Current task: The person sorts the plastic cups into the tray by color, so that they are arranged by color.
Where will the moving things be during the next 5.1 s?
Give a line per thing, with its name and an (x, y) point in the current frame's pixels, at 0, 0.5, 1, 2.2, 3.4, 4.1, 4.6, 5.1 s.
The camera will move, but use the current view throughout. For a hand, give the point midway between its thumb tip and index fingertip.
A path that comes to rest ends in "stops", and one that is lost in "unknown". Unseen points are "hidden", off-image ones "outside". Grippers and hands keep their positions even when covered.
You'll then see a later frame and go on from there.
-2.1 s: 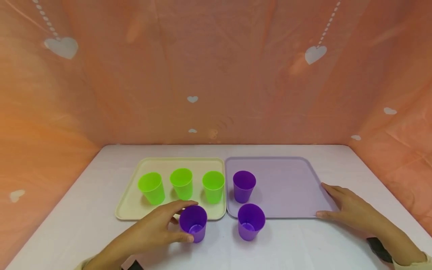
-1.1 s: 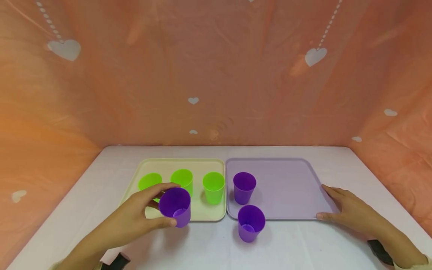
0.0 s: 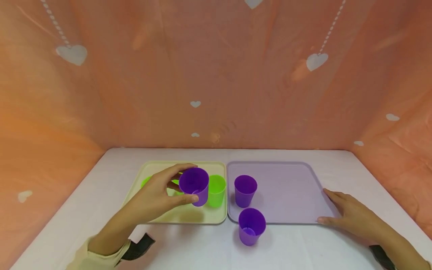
purple plastic cup: (195, 185) (212, 180) (224, 177) (263, 180) (276, 188) stops
left hand: (196, 184) (212, 177) (225, 173) (265, 177) (274, 187) (274, 185) (259, 179) (247, 207)

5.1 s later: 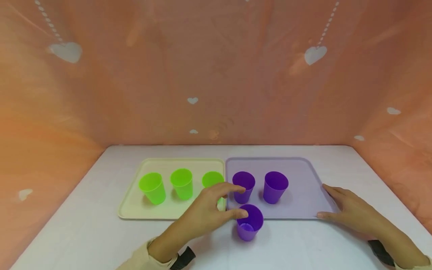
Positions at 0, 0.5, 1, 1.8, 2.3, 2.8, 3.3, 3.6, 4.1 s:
purple plastic cup: (249, 222) (249, 222) (249, 221) (246, 213) (244, 209) (235, 200) (229, 193) (230, 188) (240, 181)
left hand: (244, 204) (248, 222) (248, 222) (246, 214) (244, 211) (235, 202) (230, 190) (231, 181) (238, 175)

